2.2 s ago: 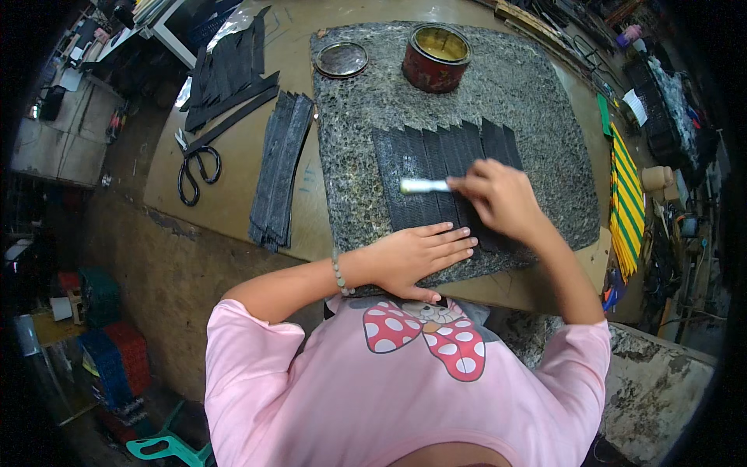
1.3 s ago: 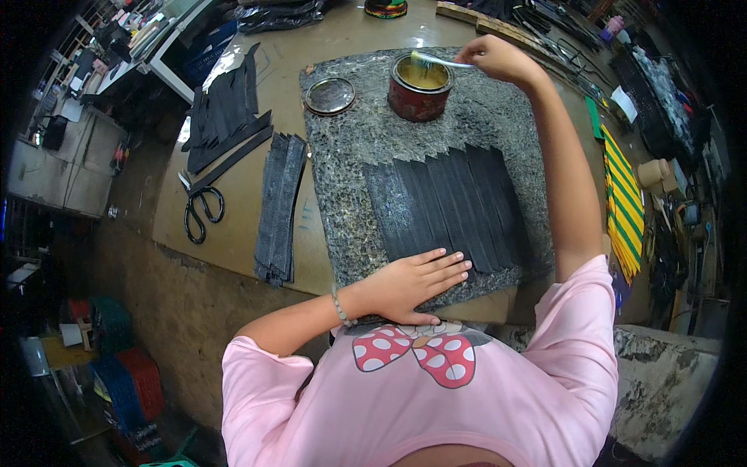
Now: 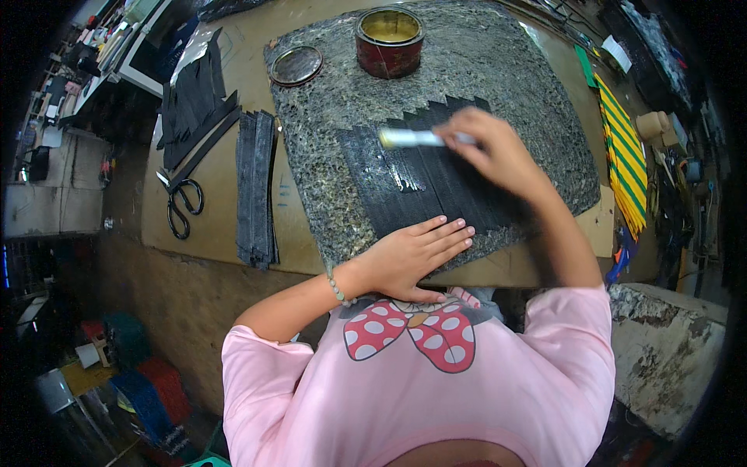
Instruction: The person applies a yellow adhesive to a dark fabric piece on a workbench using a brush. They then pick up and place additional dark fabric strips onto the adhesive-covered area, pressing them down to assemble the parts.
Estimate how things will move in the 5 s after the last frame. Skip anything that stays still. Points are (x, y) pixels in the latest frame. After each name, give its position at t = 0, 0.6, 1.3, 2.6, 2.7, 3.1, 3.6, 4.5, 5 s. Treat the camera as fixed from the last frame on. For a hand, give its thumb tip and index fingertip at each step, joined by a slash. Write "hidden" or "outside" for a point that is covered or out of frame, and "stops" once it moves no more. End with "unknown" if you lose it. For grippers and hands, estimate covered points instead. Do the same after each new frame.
white toothbrush: (427, 138) (455, 149) (444, 149) (422, 48) (419, 66) (486, 174) (466, 140) (398, 23) (430, 35)
right hand: (452, 144)/(442, 135) (486, 152)/(468, 143) (469, 152)/(459, 146) (432, 48)/(430, 53) (437, 66)/(431, 77) (506, 179)/(499, 170) (491, 144)/(484, 136) (417, 20)/(422, 19) (438, 37)/(440, 44)

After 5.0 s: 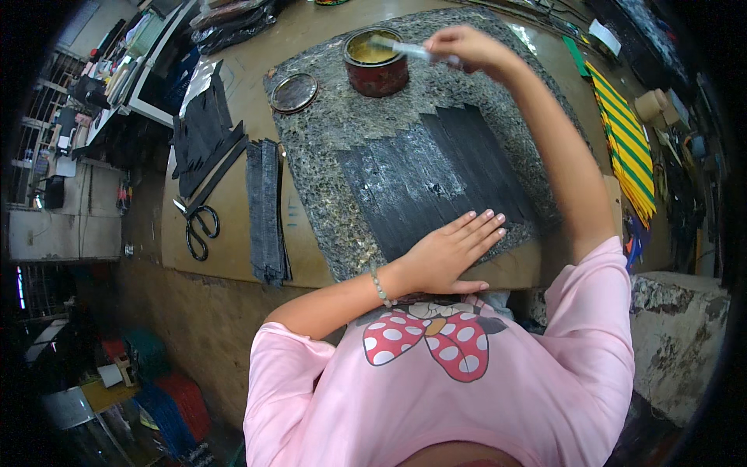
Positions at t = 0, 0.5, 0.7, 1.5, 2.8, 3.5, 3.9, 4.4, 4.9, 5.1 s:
white toothbrush: (413, 49) (503, 169) (474, 133) (442, 96) (379, 58) (518, 131) (488, 102) (519, 166) (499, 148) (470, 101)
left hand: (485, 285)/(498, 229) (500, 281)/(507, 218) (499, 280)/(506, 218) (501, 277)/(507, 219) (501, 274)/(509, 221) (524, 270)/(530, 216) unknown
right hand: (420, 50)/(425, 57) (517, 170)/(513, 161) (490, 135)/(488, 128) (461, 97)/(458, 91) (391, 40)/(390, 37) (532, 136)/(520, 130) (508, 111)/(503, 105) (536, 168)/(533, 161) (511, 139)/(507, 131) (485, 104)/(483, 99)

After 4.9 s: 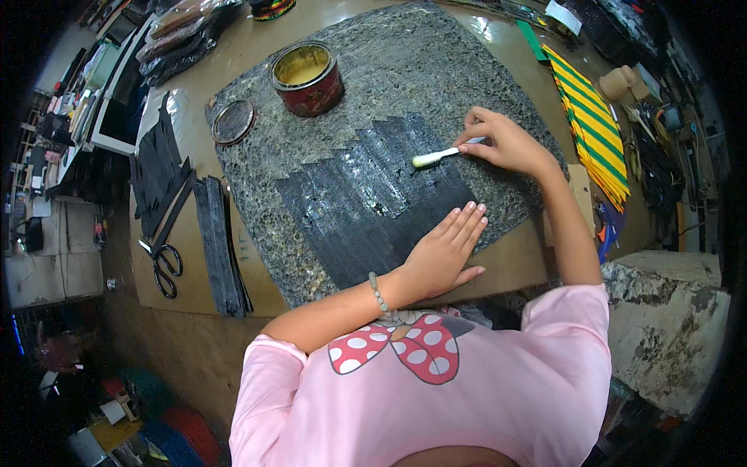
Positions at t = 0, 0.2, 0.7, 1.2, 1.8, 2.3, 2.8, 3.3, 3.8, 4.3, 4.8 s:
white toothbrush: (448, 152) (414, 104) (301, 72) (314, 99) (331, 194) (398, 290) (397, 261) (356, 242) (401, 256) (399, 247) (379, 228)
red tin can of adhesive: (307, 79) (307, 79) (307, 79) (307, 79) (307, 79) (307, 79) (307, 79) (307, 79) (308, 77) (202, 147) (198, 251)
left hand: (484, 269)/(482, 219) (483, 270)/(482, 219) (479, 289)/(489, 237) (382, 310)/(397, 280) (381, 307)/(395, 279) (384, 343)/(396, 339) (295, 303)/(290, 304) (274, 141)/(233, 106) (332, 93)/(284, 60) (221, 160)/(185, 129) (220, 274)/(179, 248)
right hand: (460, 140)/(455, 133) (430, 106)/(428, 101) (319, 61)/(315, 57) (330, 96)/(322, 100) (357, 193)/(349, 190) (416, 276)/(407, 272) (418, 259)/(403, 255) (377, 243)/(364, 239) (422, 251)/(418, 257) (414, 244)/(410, 238) (412, 224)/(388, 224)

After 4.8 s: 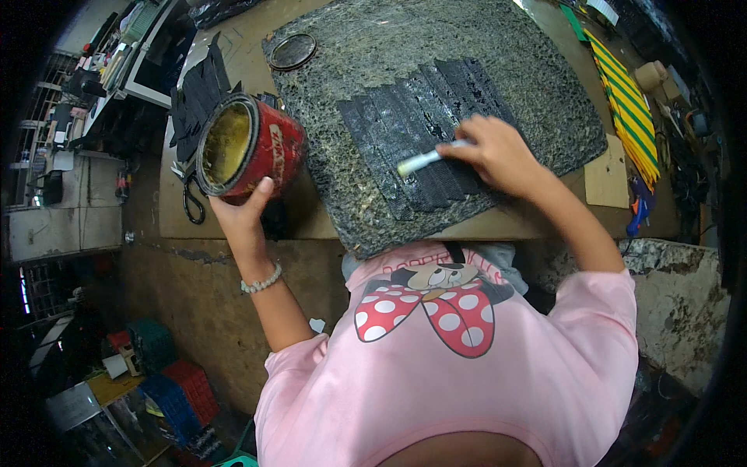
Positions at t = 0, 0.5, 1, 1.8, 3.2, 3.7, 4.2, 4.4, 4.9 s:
white toothbrush: (435, 155) (381, 145) (418, 137) (428, 118) (481, 122) (496, 136) (521, 190) (538, 91) (528, 87)
red tin can of adhesive: (249, 147) (352, 154) (351, 136) (280, 166) (293, 161) (307, 156) (294, 160) (323, 161) (386, 121)
left hand: (267, 175)/(223, 154) (377, 193)/(293, 133) (390, 176)/(303, 124) (312, 188)/(247, 167) (323, 187)/(256, 161) (336, 185)/(269, 153) (321, 182)/(266, 161) (362, 193)/(289, 158) (423, 170)/(345, 113)
right hand: (467, 156)/(445, 152) (435, 156)/(421, 144) (435, 148)/(424, 151) (455, 124)/(445, 120) (508, 126)/(495, 122) (515, 138)/(508, 134) (543, 184)/(535, 179) (552, 109)/(549, 103) (542, 103)/(542, 96)

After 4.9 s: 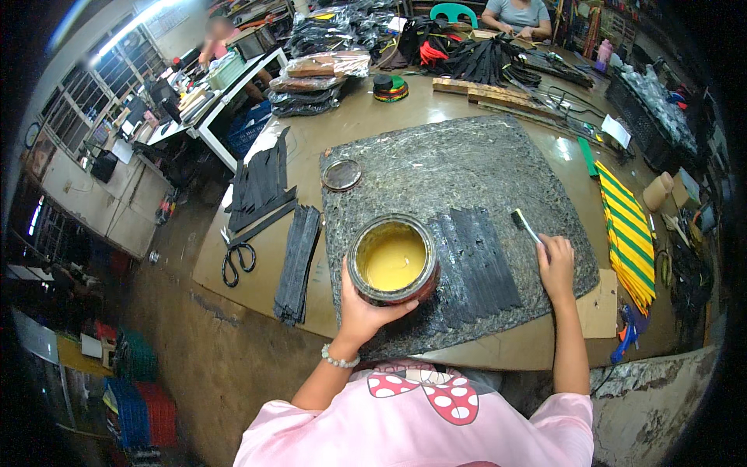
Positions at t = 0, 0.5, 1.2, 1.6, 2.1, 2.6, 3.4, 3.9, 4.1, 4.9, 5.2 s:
white toothbrush: (531, 231) (467, 235) (412, 253) (506, 253) (494, 251) (519, 301) (533, 290) (526, 294) (534, 318) (522, 236) (522, 236)
red tin can of adhesive: (393, 262) (387, 248) (380, 241) (345, 254) (314, 263) (315, 264) (320, 260) (336, 261) (344, 252) hidden hidden
left hand: (415, 303)/(367, 248) (404, 284)/(344, 226) (403, 277)/(340, 223) (371, 284)/(319, 243) (329, 283)/(292, 256) (330, 287)/(292, 257) (333, 282)/(297, 253) (353, 281)/(305, 260) (368, 275)/(319, 242) (391, 229)/(332, 194) (436, 174)/(368, 129)
right hand: (541, 246)/(542, 239) (512, 260)/(489, 239) (431, 259)/(424, 261) (522, 268)/(506, 262) (506, 258)/(499, 251) (530, 302)/(523, 295) (544, 294)/(536, 287) (541, 300)/(531, 297) (544, 320)/(536, 314) (556, 207)/(557, 197) unknown

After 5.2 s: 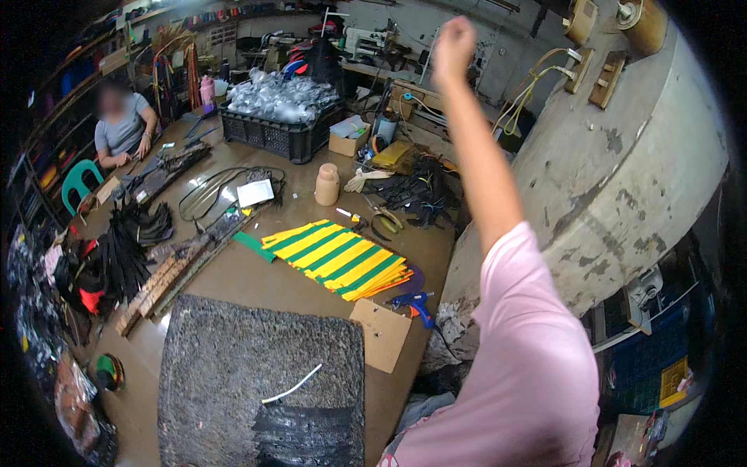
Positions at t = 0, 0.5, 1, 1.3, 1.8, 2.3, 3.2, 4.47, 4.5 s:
white toothbrush: (294, 389) (294, 389) (294, 389) (294, 389) (294, 389) (294, 389) (281, 380) outside outside
red tin can of adhesive: hidden (177, 424) (177, 441) (178, 452) outside outside outside outside outside
left hand: (238, 458)/outside (207, 450)/outside (212, 438)/(160, 464) (210, 455)/outside outside outside outside outside outside
right hand: (446, 25)/(449, 24) (561, 23)/(559, 22) (562, 23)/(562, 19) (519, 30)/(503, 10) (308, 388)/(293, 386) outside (288, 377)/(283, 371) outside outside

